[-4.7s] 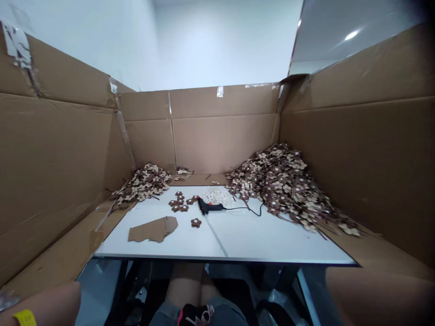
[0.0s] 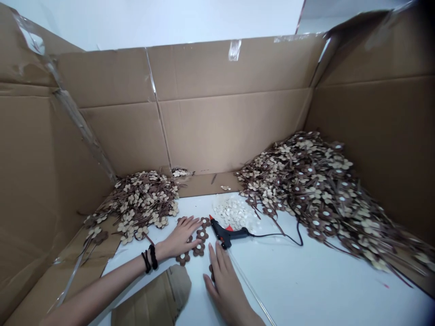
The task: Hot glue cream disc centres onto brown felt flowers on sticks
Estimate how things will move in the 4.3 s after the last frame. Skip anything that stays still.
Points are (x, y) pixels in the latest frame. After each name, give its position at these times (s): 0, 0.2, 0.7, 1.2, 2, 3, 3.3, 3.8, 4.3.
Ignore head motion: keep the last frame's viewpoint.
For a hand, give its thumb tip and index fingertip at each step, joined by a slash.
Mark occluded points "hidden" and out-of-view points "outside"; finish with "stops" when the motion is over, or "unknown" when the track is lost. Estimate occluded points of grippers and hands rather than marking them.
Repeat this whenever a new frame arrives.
bunch of stemless brown flowers with cream centres: (196, 241) (194, 245) (187, 245) (190, 241) (197, 228) outside (31, 325) outside outside
left hand: (201, 242)/(204, 223) (200, 242)/(203, 229) (183, 223)/(186, 223) (190, 220)/(194, 215) (193, 221)/(196, 215) unknown
right hand: (209, 273)/(208, 246) (201, 268)/(206, 239) (188, 260)/(194, 231) (182, 254)/(191, 225) (194, 228)/(195, 216) (9, 319)/(5, 312) (52, 293)/(50, 273) (201, 221)/(194, 218) (251, 246)/(233, 231)

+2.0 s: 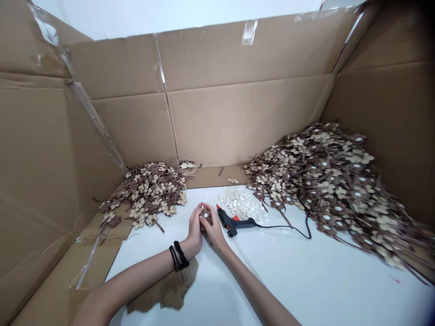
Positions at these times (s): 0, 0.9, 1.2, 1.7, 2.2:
bunch of stemless brown flowers with cream centres: (205, 217) (42, 290) (63, 289) stops
pile of stemmed felt flowers without centres: (150, 192) (150, 192) (150, 192) (156, 194) (157, 196)
right hand: (202, 216)/(203, 205) (46, 282)/(42, 276) (78, 265)/(75, 248) (209, 209)/(202, 207) (258, 236)/(240, 221)

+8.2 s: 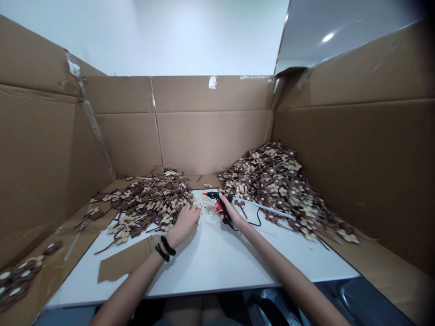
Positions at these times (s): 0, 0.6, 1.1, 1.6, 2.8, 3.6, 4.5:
black hot glue gun: (220, 200) (216, 207) (214, 211) (213, 211) (223, 198) (231, 196) (223, 199)
brown felt flower on a stick: hidden (196, 211) (194, 215) (193, 214) (209, 201) (218, 198) (211, 206)
left hand: (199, 220)/(204, 215) (195, 206)/(194, 214) (195, 207)/(194, 215) (195, 208)/(193, 215) (211, 201)/(208, 207) (204, 215)/(205, 217) (208, 205)/(205, 208)
right hand: (221, 194)/(216, 208) (219, 201)/(215, 220) (216, 205)/(216, 224) (215, 205)/(219, 222) (215, 201)/(215, 203) (222, 197)/(223, 198) (215, 204)/(215, 206)

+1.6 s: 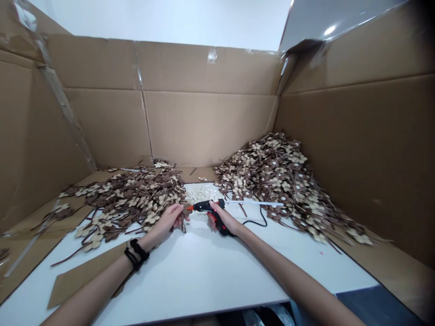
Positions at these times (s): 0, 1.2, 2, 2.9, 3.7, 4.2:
black hot glue gun: (209, 208) (220, 193) (230, 191) (221, 195) stops
brown felt flower on a stick: (184, 212) (203, 197) (214, 193) (206, 202) (207, 205) (207, 206)
left hand: (186, 205)/(185, 213) (206, 197)/(202, 204) (197, 212)/(199, 215) (203, 202)/(199, 205) (203, 202)/(199, 199) (202, 204)/(202, 199)
right hand: (211, 201)/(214, 222) (210, 197)/(211, 199) (220, 192)/(220, 193) (211, 200)/(211, 202) stops

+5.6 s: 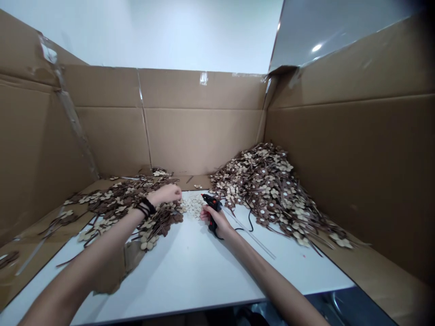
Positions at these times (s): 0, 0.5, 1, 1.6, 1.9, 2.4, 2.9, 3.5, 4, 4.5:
black hot glue gun: (213, 204) (211, 205) (209, 206) (206, 209) (206, 207) (205, 162) (228, 144) (215, 151) (215, 150) (211, 152)
brown felt flower on a stick: hidden (170, 202) (183, 204) (183, 206) (180, 200) (191, 167) (214, 147) (200, 156) (200, 156) (197, 158)
small cream disc: hidden hidden hidden hidden hidden hidden hidden (186, 189) (184, 178) (183, 163)
left hand: (186, 195)/(183, 195) (171, 204)/(173, 199) (182, 202)/(186, 200) (183, 203)/(186, 201) (179, 198)/(180, 195) (188, 164)/(188, 163) (194, 195)/(196, 196) (189, 190)/(192, 192) (190, 199)/(192, 200) (184, 162)/(185, 165)

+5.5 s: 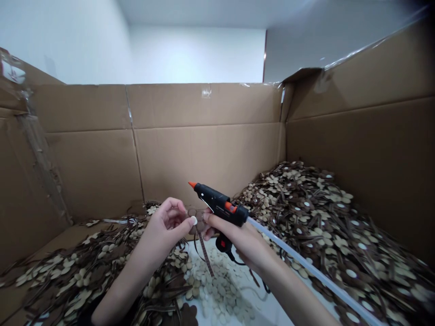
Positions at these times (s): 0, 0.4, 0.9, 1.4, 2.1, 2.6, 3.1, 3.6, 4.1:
black hot glue gun: (220, 205) (221, 234) (261, 177) (233, 202) (224, 207) (222, 208) (231, 201) (218, 204) (247, 185)
brown felt flower on a stick: (198, 220) (219, 270) hidden hidden hidden hidden hidden hidden hidden
brown felt flower on a stick: hidden hidden (173, 226) (176, 203) (177, 203) (178, 208) (174, 203) (192, 220) (221, 195)
small cream disc: (194, 220) (219, 272) hidden hidden hidden hidden hidden hidden hidden
left hand: (196, 218)/(183, 216) (167, 222)/(170, 226) (165, 236)/(173, 230) (172, 205)/(176, 201) (179, 213)/(174, 202) (178, 214)/(174, 200) (174, 212)/(170, 200) (186, 227)/(188, 213) (178, 232)/(188, 226)
right hand: (202, 214)/(201, 219) (221, 240)/(223, 243) (248, 173)/(241, 173) (237, 190)/(223, 224) (226, 194)/(219, 234) (223, 195)/(224, 234) (218, 199)/(224, 217) (203, 215)/(199, 214) (229, 191)/(231, 193)

